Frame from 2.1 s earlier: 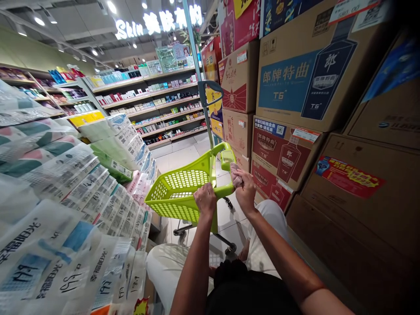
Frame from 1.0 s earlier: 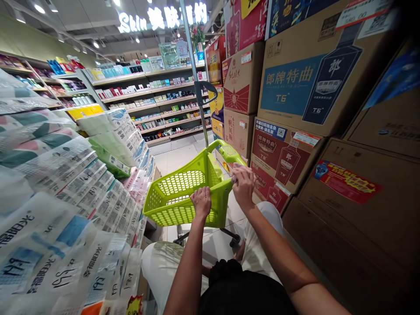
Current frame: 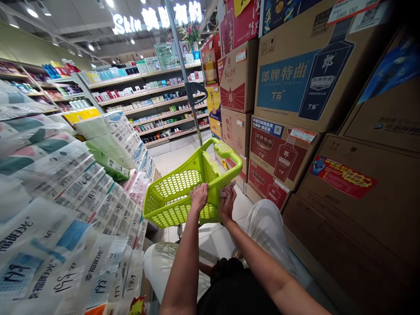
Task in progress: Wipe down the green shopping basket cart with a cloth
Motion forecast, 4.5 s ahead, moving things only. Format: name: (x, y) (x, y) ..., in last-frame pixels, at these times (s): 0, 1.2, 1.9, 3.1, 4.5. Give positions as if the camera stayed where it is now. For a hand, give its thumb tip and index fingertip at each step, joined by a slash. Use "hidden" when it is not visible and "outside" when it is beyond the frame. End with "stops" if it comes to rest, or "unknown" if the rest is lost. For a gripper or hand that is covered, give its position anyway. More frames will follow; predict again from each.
pink cleaning cloth: (226, 190) (219, 193) (220, 195) (224, 170) (203, 190)
left hand: (206, 185)/(208, 191) (203, 185)/(205, 191) (204, 184)/(205, 191) (189, 196)/(192, 201) (184, 207)/(188, 208)
right hand: (226, 194)/(224, 189) (213, 203)/(212, 194) (216, 202)/(218, 197) (221, 177)/(215, 175) (208, 193)/(200, 189)

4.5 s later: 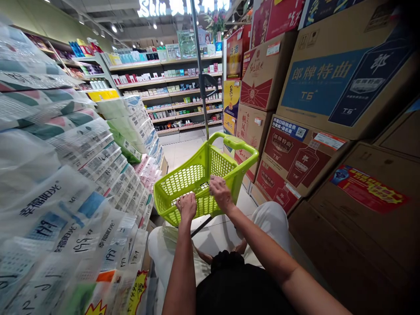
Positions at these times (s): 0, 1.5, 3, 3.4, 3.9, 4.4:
pink cleaning cloth: (213, 182) (230, 185) (239, 178) (225, 188) (228, 185) (222, 190)
left hand: (192, 195)/(196, 198) (191, 195)/(194, 201) (199, 197)/(201, 200) (200, 196)/(203, 200) (187, 198)/(193, 202) (172, 203)/(184, 207)
right hand: (218, 186)/(211, 180) (230, 187)/(225, 185) (239, 182)/(236, 173) (230, 186)/(226, 178) (229, 187)/(226, 179) (224, 192)/(220, 184)

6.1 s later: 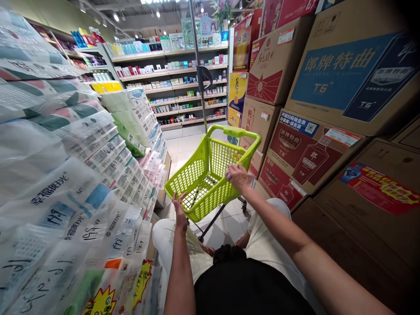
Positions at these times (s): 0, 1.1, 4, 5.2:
pink cleaning cloth: (230, 174) (210, 198) (221, 197) (220, 196)
left hand: (172, 201)/(181, 192) (171, 199)/(176, 190) (219, 194)/(217, 196) (193, 198)/(198, 203)
right hand: (231, 169)/(226, 167) (210, 203)/(213, 191) unknown

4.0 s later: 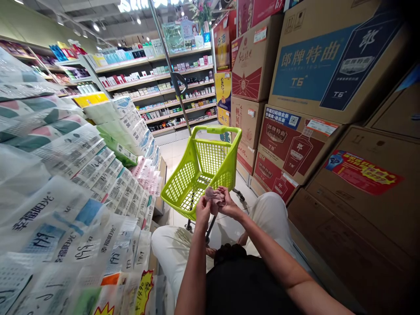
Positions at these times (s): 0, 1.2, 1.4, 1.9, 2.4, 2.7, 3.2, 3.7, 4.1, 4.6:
green shopping basket cart: (202, 174) (207, 175) (210, 174) (210, 173) (211, 172) (212, 169) (211, 172) (211, 173) (210, 171) (209, 168)
pink cleaning cloth: (215, 199) (214, 197) (218, 198) (217, 199) (218, 198) (214, 203) (219, 209) (227, 188) (231, 181) (233, 164)
left hand: (212, 196)/(211, 197) (188, 202)/(194, 206) (192, 200)/(198, 206) (195, 198)/(200, 205) (197, 198)/(202, 205) (197, 198)/(202, 204) (195, 198)/(201, 205) (195, 198)/(200, 205) (196, 198)/(199, 204) (209, 192)/(208, 196)

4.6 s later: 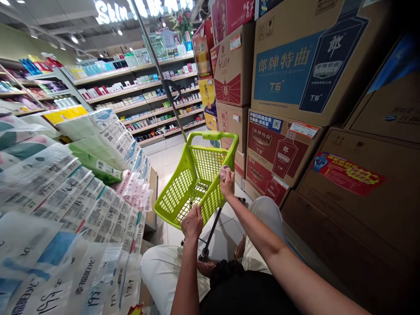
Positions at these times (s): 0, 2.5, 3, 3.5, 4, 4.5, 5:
pink cleaning cloth: (224, 173) hidden (232, 186) (222, 182) (218, 175) (218, 175) (215, 183)
left hand: (200, 208)/(200, 212) (194, 214)/(194, 218) (194, 214)/(194, 219) (194, 213)/(194, 218) (195, 212)/(195, 216) (197, 210)/(198, 214) (200, 214)/(198, 220)

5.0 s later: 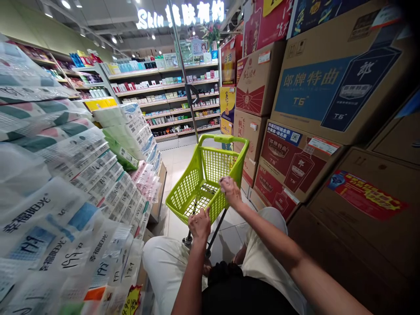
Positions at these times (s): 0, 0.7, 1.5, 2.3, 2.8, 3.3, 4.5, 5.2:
green shopping basket cart: (208, 178) (206, 178) (203, 179) (201, 175) (196, 176) (197, 177) (192, 175) (191, 177)
pink cleaning cloth: (224, 183) (228, 180) (225, 196) (238, 196) (237, 195) (237, 197) (229, 194) (232, 202)
left hand: (207, 208)/(204, 215) (208, 208)/(208, 215) (216, 212)/(214, 215) (213, 207)/(212, 212) (212, 208)/(214, 219) (209, 209)/(212, 219) (199, 207)/(202, 216) (202, 210)/(205, 218)
right hand: (226, 187)/(221, 183) (231, 186)/(225, 182) (229, 200)/(222, 196) (242, 202)/(235, 195) (237, 204)/(231, 197) (238, 208)/(239, 193) (225, 206)/(225, 191) (235, 198)/(234, 196)

